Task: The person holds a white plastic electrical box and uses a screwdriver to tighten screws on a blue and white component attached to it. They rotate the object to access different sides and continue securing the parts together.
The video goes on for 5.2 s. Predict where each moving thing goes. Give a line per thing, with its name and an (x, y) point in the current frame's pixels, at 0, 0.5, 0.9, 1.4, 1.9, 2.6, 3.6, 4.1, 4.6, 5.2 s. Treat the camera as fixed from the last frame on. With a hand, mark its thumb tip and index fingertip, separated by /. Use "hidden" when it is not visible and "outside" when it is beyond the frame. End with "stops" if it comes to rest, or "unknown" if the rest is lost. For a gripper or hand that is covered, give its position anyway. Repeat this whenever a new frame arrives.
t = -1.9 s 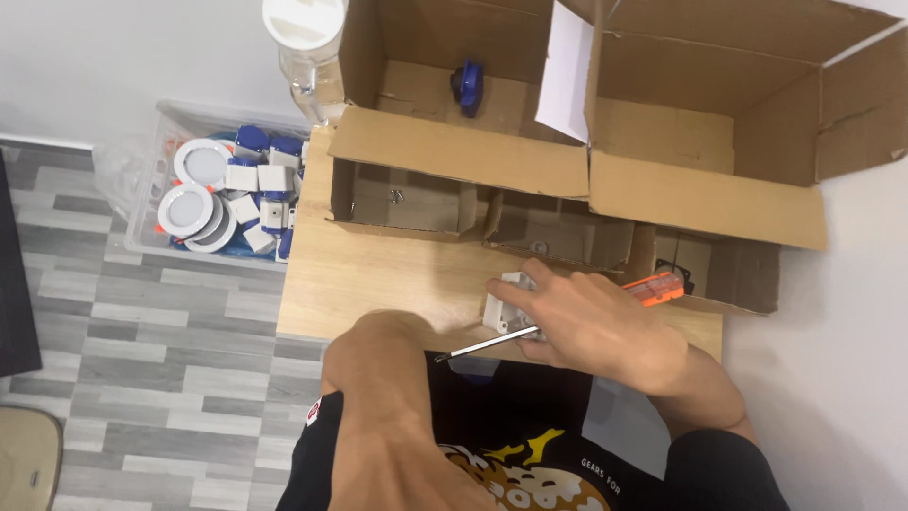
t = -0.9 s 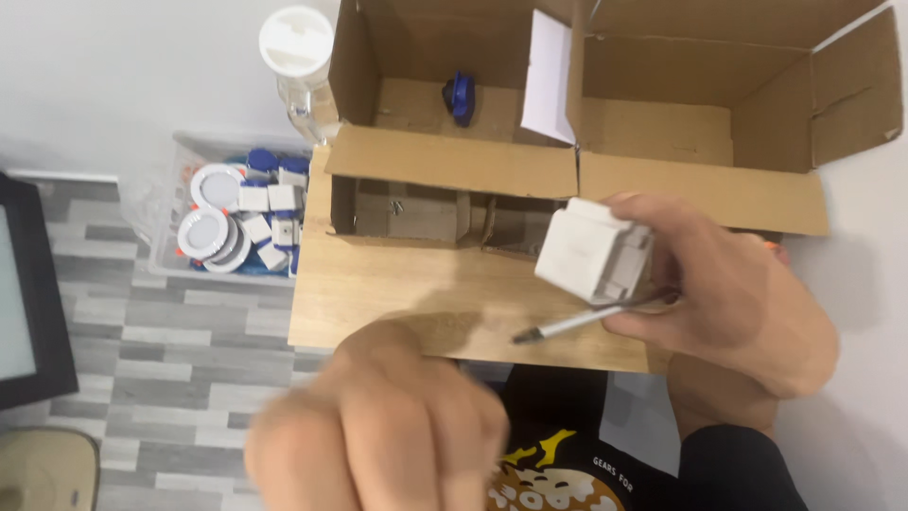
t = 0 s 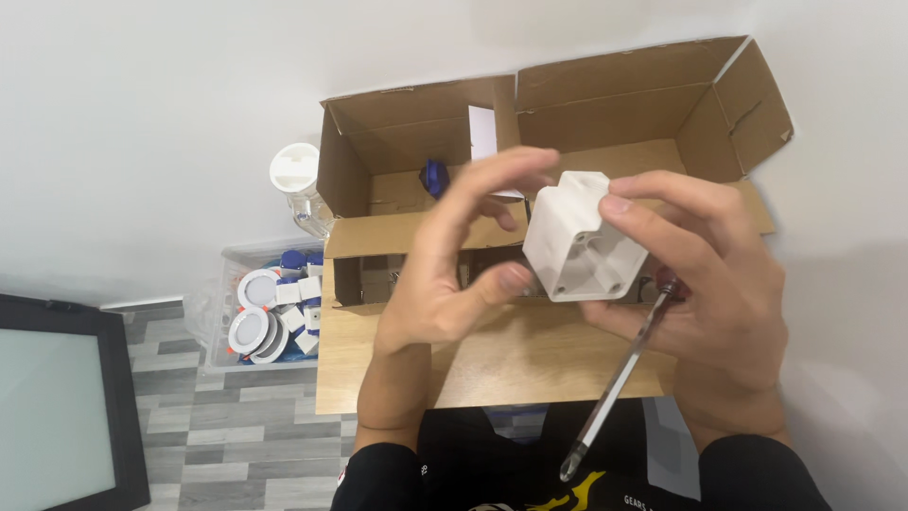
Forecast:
white plastic electrical box: (583, 238) (575, 240) (566, 245) (528, 257) (526, 256) (523, 249) (520, 248) (521, 249) (516, 247) (512, 244)
orange-handled screwdriver: (637, 348) (638, 349) (638, 347) (601, 333) (598, 329) (594, 336) (593, 335) (593, 335) (587, 333) (582, 330)
left hand: (527, 267)/(539, 166) (549, 275)/(558, 174) (538, 286)/(543, 180) (554, 276)/(550, 201) (548, 268)/(544, 198) (544, 270)/(527, 205) (545, 271)/(522, 210) (547, 273)/(522, 211) (545, 270)/(519, 211) (539, 271)/(515, 211)
right hand: (573, 274)/(614, 207) (561, 281)/(633, 207) (557, 280)/(618, 211) (551, 264)/(573, 228) (544, 267)/(567, 228) (540, 273)/(566, 227) (541, 273)/(564, 229) (545, 268)/(565, 230) (541, 271)/(559, 229) (538, 265)/(555, 230)

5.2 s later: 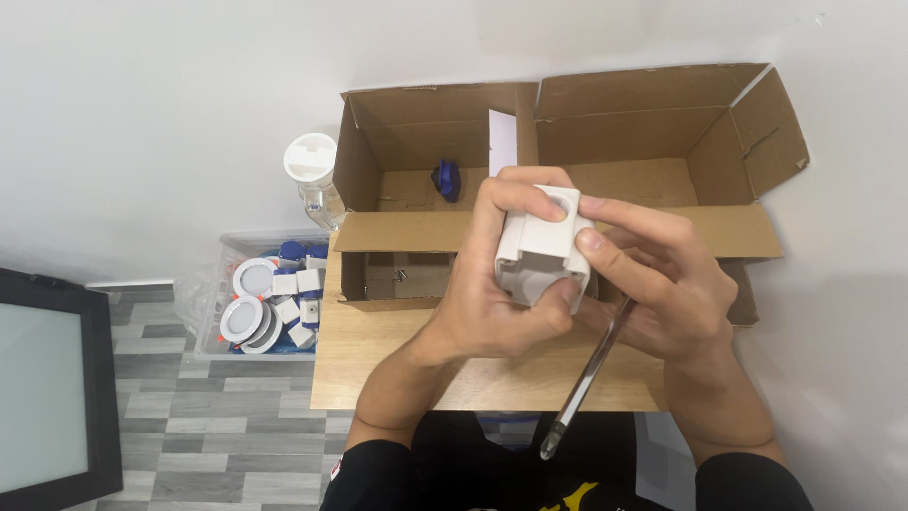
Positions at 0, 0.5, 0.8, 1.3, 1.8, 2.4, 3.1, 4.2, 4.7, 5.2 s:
white plastic electrical box: (543, 250) (542, 249) (539, 249) (538, 247) (537, 246) (537, 245) (537, 245) (554, 265) stops
orange-handled screwdriver: (607, 341) (605, 340) (602, 340) (600, 336) (599, 333) (601, 332) (601, 331) (639, 326) stops
left hand: (571, 278)/(555, 216) (572, 276)/(553, 216) (570, 277)/(552, 219) (569, 270)/(550, 217) (567, 267)/(549, 216) (568, 269)/(548, 216) (565, 268)/(548, 216) (529, 278)/(550, 217) stops

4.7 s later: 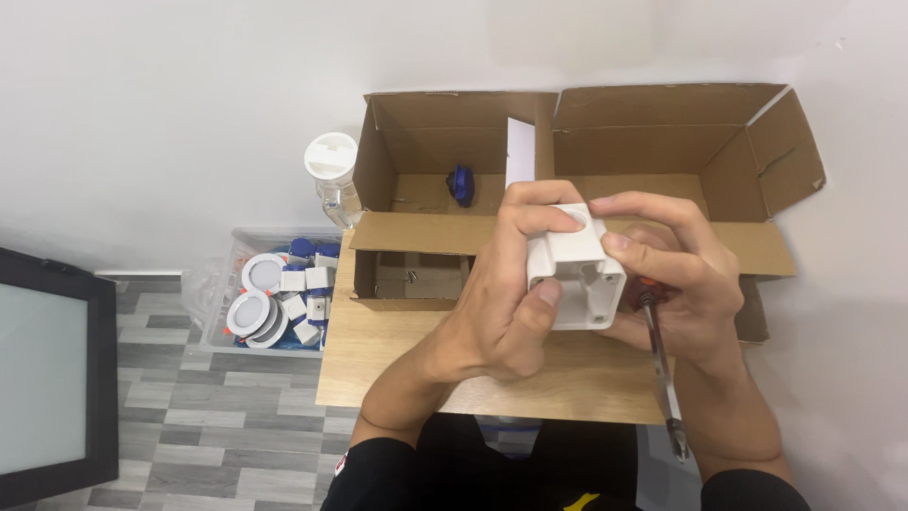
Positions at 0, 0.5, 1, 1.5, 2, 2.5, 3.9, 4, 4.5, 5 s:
white plastic electrical box: (575, 270) (575, 270) (575, 270) (574, 268) (574, 268) (573, 267) (574, 256) (575, 251) (598, 232) (574, 235)
orange-handled screwdriver: (655, 336) (656, 338) (654, 338) (653, 336) (653, 336) (651, 335) (653, 319) (656, 315) (686, 299) (661, 302)
left hand: (551, 282)/(573, 224) (551, 284)/(575, 225) (548, 284)/(574, 225) (547, 286)/(572, 223) (547, 284)/(571, 224) (551, 278)/(572, 222) (531, 276)/(572, 210) (530, 268)/(576, 203) (558, 272)/(597, 166) (592, 274)/(593, 166)
right hand: (573, 289)/(611, 245) (575, 290)/(612, 245) (572, 290)/(612, 247) (573, 290)/(611, 245) (574, 289)/(610, 246) (573, 286)/(609, 244) (569, 288)/(610, 227) (570, 288)/(611, 220) (595, 279)/(633, 190) (581, 262)/(604, 198)

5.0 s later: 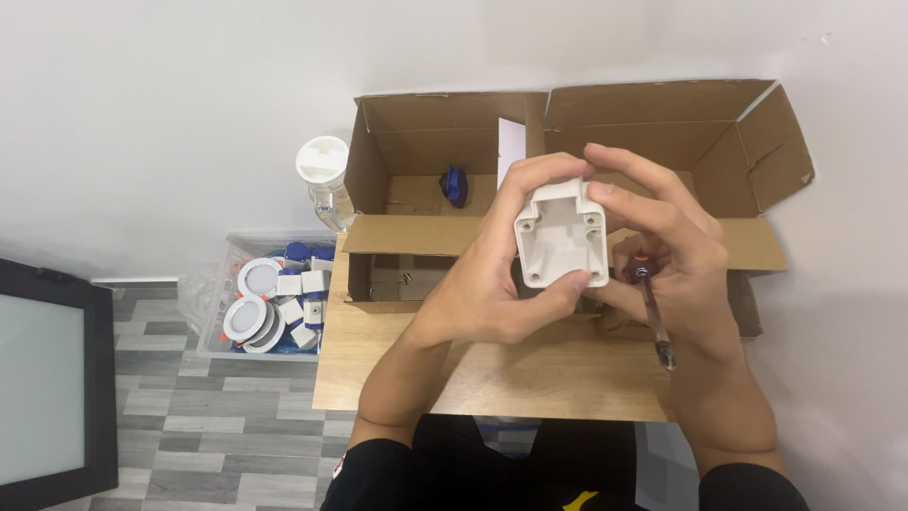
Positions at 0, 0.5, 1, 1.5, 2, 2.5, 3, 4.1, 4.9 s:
orange-handled screwdriver: (650, 301) (644, 297) (632, 291) (635, 287) (629, 285) (632, 283) (629, 285) (621, 289) (619, 290)
left hand: (580, 275)/(579, 166) (578, 272)/(581, 177) (578, 272)/(572, 182) (582, 271)/(572, 180) (572, 274)/(568, 191) (570, 263)/(570, 193) (574, 235)/(572, 193) (570, 241)/(565, 200) (570, 239)/(564, 201)
right hand: (570, 263)/(591, 198) (568, 254)/(590, 202) (564, 248)/(587, 200) (567, 246)/(590, 196) (558, 249)/(584, 205) (563, 250)/(587, 206) (558, 252)/(585, 210) (554, 257)/(578, 216) (554, 253)/(579, 219)

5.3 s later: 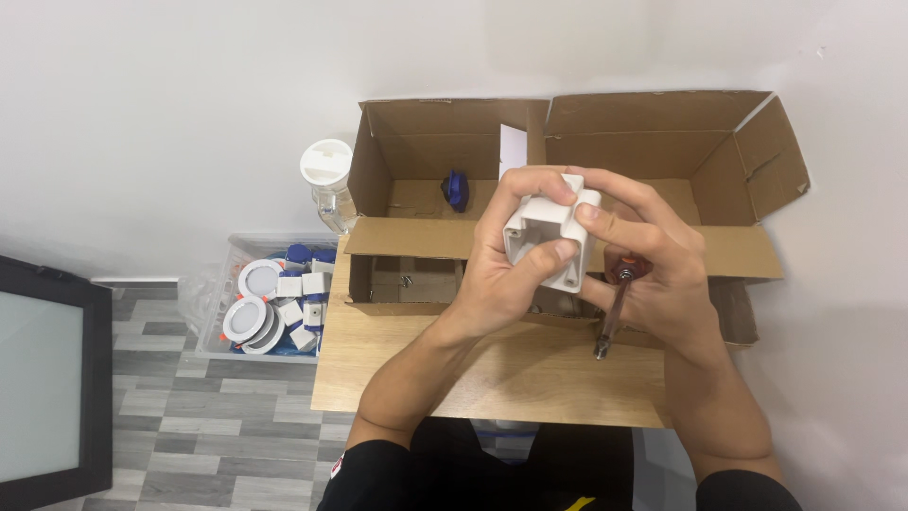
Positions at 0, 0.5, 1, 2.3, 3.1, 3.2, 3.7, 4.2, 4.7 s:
white plastic electrical box: (549, 233) (550, 232) (559, 206) (613, 226) stops
orange-handled screwdriver: (620, 292) (619, 292) (646, 279) (623, 205) (549, 387) (556, 379) (596, 381) (595, 371) (597, 368)
left hand: (569, 241)/(566, 203) (568, 242)/(566, 204) (577, 225)/(589, 190) (540, 243)/(548, 231) (250, 291)/(256, 289) (255, 299)/(259, 297) (314, 318)/(293, 311) (331, 313)/(299, 305) (329, 309)/(297, 314)
right hand: (558, 258)/(580, 223) (557, 259)/(580, 223) (590, 285)/(593, 204) (597, 207)/(606, 150) (544, 385)/(516, 389) (560, 381)/(524, 382) (596, 386)/(558, 382) (587, 376)/(558, 376) (584, 375)/(564, 368)

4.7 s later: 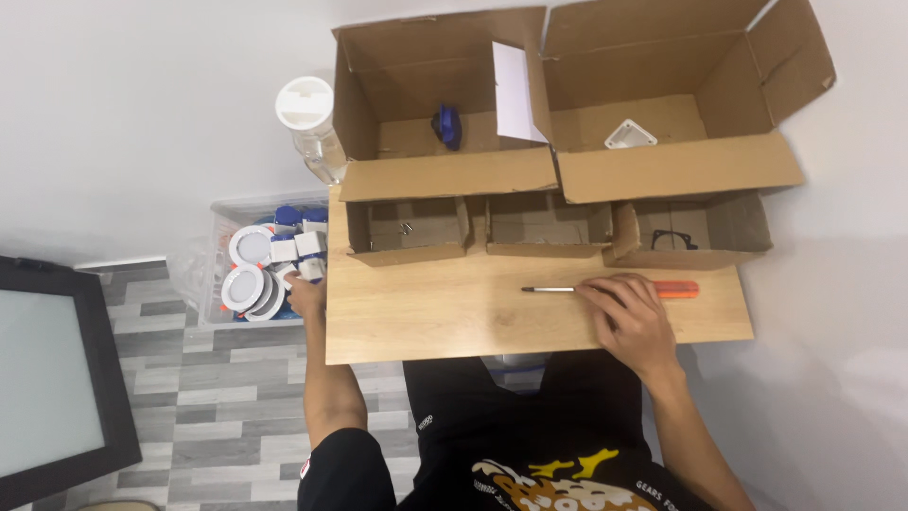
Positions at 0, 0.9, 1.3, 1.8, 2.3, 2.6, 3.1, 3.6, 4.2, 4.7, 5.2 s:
blue and white socket box: (311, 271) (393, 312) (520, 310) (525, 303) (523, 303) (525, 308) (526, 309) (526, 308) (529, 312) (528, 313) (524, 305)
small round white cap: hidden hidden (527, 308) (535, 309) (535, 310) (535, 309) (535, 308) (536, 308) hidden hidden (523, 248)
left hand: (329, 267)/(297, 275) (398, 330)/(376, 289) (523, 336)/(525, 291) (536, 324)/(541, 293) (544, 318)/(539, 303) (543, 319)/(548, 306) (555, 317)/(551, 298) (549, 316)/(553, 295) (544, 318)/(550, 309) (538, 314)/(554, 311) (528, 262)/(524, 263)
right hand: (598, 298)/(578, 293) (591, 302)/(586, 293) (532, 344)/(539, 282) (535, 334)/(540, 287) stops

